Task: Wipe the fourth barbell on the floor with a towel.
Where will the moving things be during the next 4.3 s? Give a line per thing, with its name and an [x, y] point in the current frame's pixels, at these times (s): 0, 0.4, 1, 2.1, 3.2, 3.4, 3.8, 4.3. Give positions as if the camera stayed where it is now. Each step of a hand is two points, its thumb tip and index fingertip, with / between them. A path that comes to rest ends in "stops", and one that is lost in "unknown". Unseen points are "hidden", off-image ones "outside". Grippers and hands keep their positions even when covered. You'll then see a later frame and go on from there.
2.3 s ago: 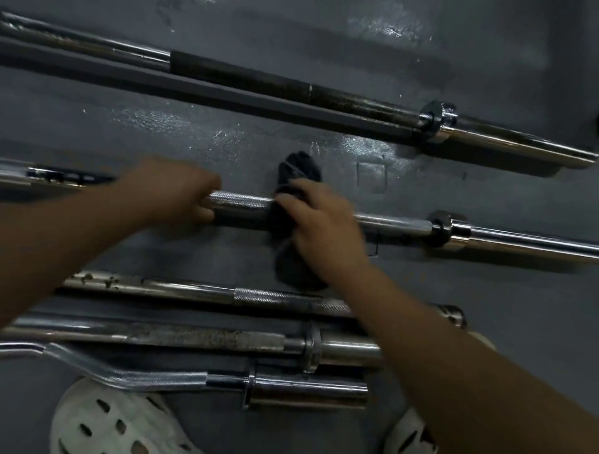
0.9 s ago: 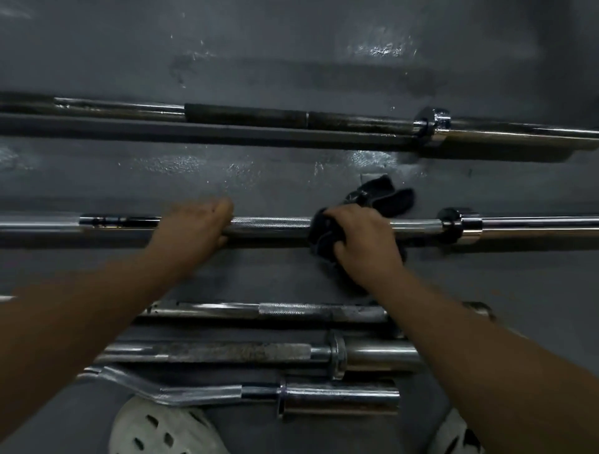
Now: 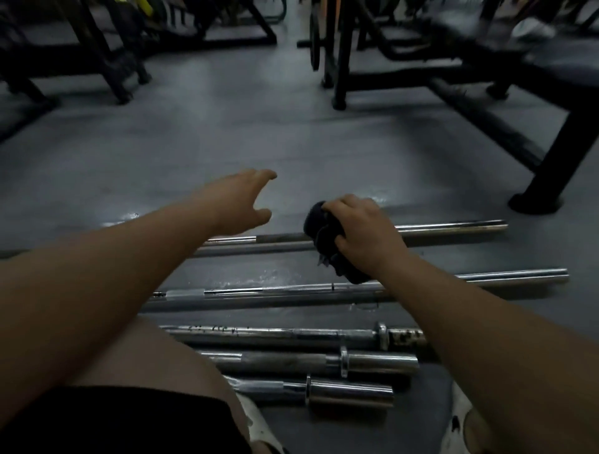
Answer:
dark navy towel: [332, 242] [331, 215] [254, 297] [235, 276] [220, 277] [255, 278] [237, 281] [250, 287]
long chrome barbell with silver knurling: [184, 295] [184, 295] [184, 295] [184, 295] [196, 296] [198, 292] stops
left hand: [272, 209]/[275, 168] [259, 223]/[258, 167] [149, 313]/[126, 229] [152, 294]/[175, 249] [191, 302]/[190, 298] [198, 297]/[199, 294] [200, 297]/[198, 292] [200, 296]/[197, 287]
right hand: [341, 232]/[325, 203] [347, 207]/[324, 176] [271, 281]/[269, 236] [241, 268]/[250, 246] [196, 292]/[204, 280] [254, 286]/[265, 276] [238, 291]/[245, 278] [251, 300]/[262, 288]

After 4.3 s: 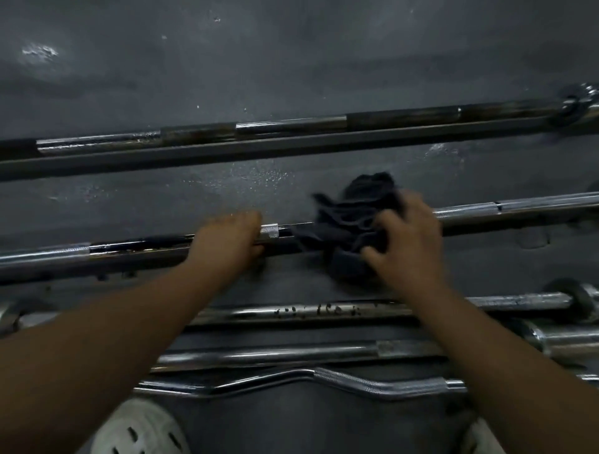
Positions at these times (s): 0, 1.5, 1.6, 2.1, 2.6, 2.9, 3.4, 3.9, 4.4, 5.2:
dark navy towel: [354, 227] [366, 239] [341, 233] [331, 233] [310, 228] [328, 233] [301, 236] [359, 238] [330, 228] [343, 233]
long chrome barbell with silver knurling: [253, 233] [258, 226] [258, 227] [262, 224] [260, 224] [260, 226] [252, 225] [256, 227] [253, 217] [251, 225]
left hand: [265, 245]/[254, 228] [246, 241]/[246, 226] [252, 248]/[248, 230] [266, 242]/[260, 237] [261, 241]/[251, 234] [260, 245]/[256, 241] [253, 237]/[245, 226] [252, 243]/[244, 225] [250, 233]/[245, 223] [256, 238]/[248, 220]
right hand: [365, 254]/[377, 229] [370, 238]/[381, 211] [309, 259]/[321, 213] [289, 255]/[284, 213] [311, 251]/[304, 212] [282, 252]/[278, 219] [318, 251]/[313, 213] [385, 235]/[385, 205] [346, 238]/[349, 196] [351, 230]/[356, 203]

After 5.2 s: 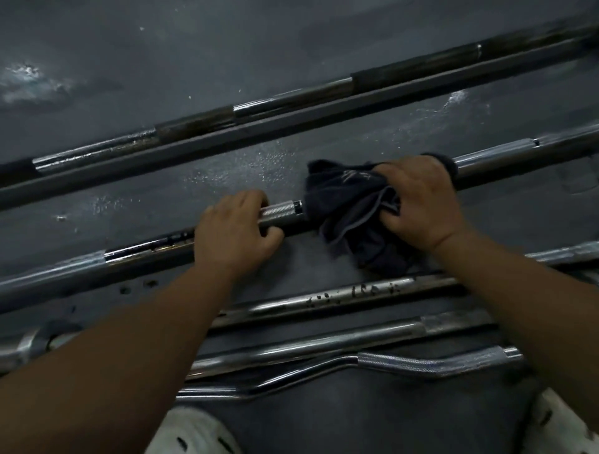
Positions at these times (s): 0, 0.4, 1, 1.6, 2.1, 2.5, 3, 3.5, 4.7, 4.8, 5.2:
dark navy towel: [367, 208] [340, 200] [343, 183] [345, 191] [397, 204] [359, 200] [346, 203] [368, 212] outside [279, 453] [305, 346]
long chrome barbell with silver knurling: [267, 214] [260, 194] [260, 176] [266, 190] [275, 246] [267, 205] [264, 179] [266, 207] stops
left hand: [275, 227]/[262, 210] [272, 192]/[252, 185] [256, 155]/[241, 172] [254, 183]/[242, 191] [289, 260]/[276, 240] [269, 199]/[259, 189] [264, 167]/[253, 171] [274, 236]/[255, 195] outside outside/[59, 452] [170, 388]/[145, 324]
right hand: [376, 203]/[376, 173] [276, 183]/[286, 169] [275, 173]/[289, 160] [275, 203]/[282, 183] [407, 205]/[415, 212] [356, 185]/[366, 176] [312, 255]/[315, 208] [382, 229]/[387, 204] outside/[303, 447] outside/[297, 380] [318, 317]/[299, 275]

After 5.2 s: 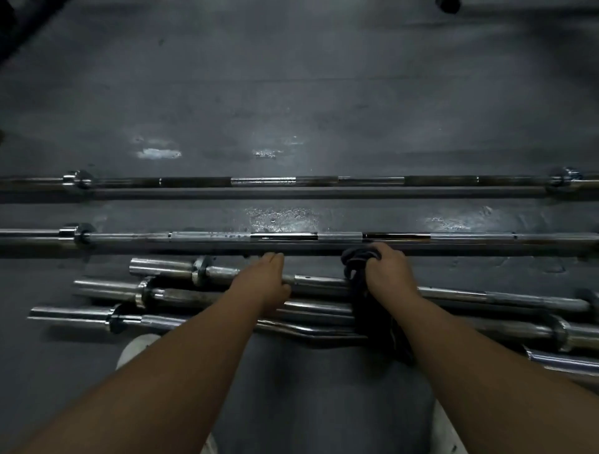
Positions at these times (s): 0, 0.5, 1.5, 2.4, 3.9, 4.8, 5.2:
dark navy towel: [363, 286] [331, 276] [338, 247] [345, 241] [291, 231] [303, 235] [336, 237]
long chrome barbell with silver knurling: [340, 237] [340, 237] [355, 241] [349, 239] stops
left hand: [289, 284]/[281, 254] [262, 281]/[265, 236] [255, 252]/[257, 235] [260, 250]/[250, 244] [248, 245]/[248, 242] [249, 241]/[245, 231] [246, 244]/[243, 233]
right hand: [376, 263]/[367, 248] [349, 263]/[346, 247] [327, 237]/[349, 227] [349, 238]/[357, 235] [275, 232]/[263, 202] [255, 239]/[263, 223] [338, 253]/[343, 231]

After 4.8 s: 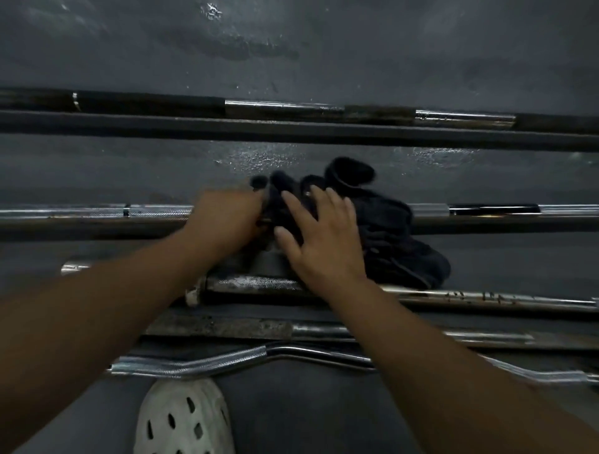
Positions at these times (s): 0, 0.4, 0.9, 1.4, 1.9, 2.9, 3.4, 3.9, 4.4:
dark navy towel: [365, 225] [407, 220] [394, 206] [422, 199] [312, 208] [379, 228] [372, 227] [348, 225] [392, 218]
long chrome barbell with silver knurling: [418, 210] [419, 212] [414, 197] [415, 188] [415, 202] [435, 212] [430, 211] [422, 212] [423, 210]
left hand: [268, 223]/[257, 204] [263, 227]/[255, 210] [257, 210]/[248, 194] [249, 204]/[244, 185] [238, 242]/[242, 206] [265, 243]/[260, 217] [260, 232]/[265, 209] stops
right hand: [283, 229]/[290, 194] [410, 248]/[419, 212] [410, 215]/[410, 187] [422, 222]/[429, 182] [324, 237]/[309, 193] [318, 236]/[316, 195] [339, 237]/[340, 195] [351, 230]/[352, 188] [403, 226]/[416, 189]

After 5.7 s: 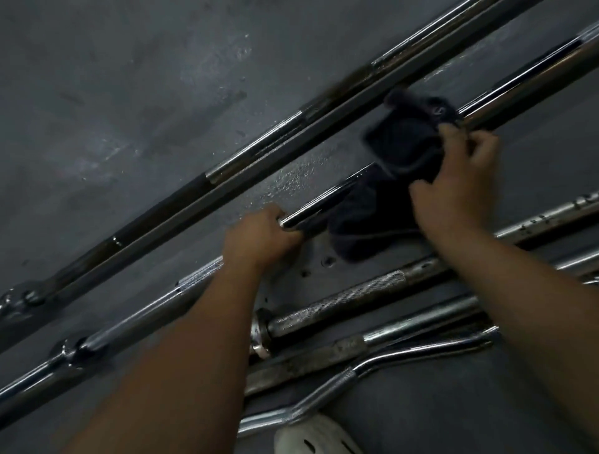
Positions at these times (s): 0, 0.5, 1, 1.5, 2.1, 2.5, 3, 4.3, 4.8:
dark navy towel: [398, 173] [363, 189] [337, 257] outside hidden [179, 377] [246, 270] [231, 264] [176, 292]
long chrome barbell with silver knurling: [426, 136] [430, 141] [417, 162] [417, 162] [417, 162] [417, 162] [427, 145] [419, 144] [418, 143]
left hand: [301, 232]/[285, 224] [287, 244]/[278, 215] [288, 289]/[259, 228] outside outside [139, 434]/[133, 392] [174, 328]/[170, 295] [173, 319]/[166, 314] [168, 324]/[165, 316]
right hand: [414, 184]/[431, 132] [335, 219]/[347, 170] [355, 256]/[335, 224] outside unknown

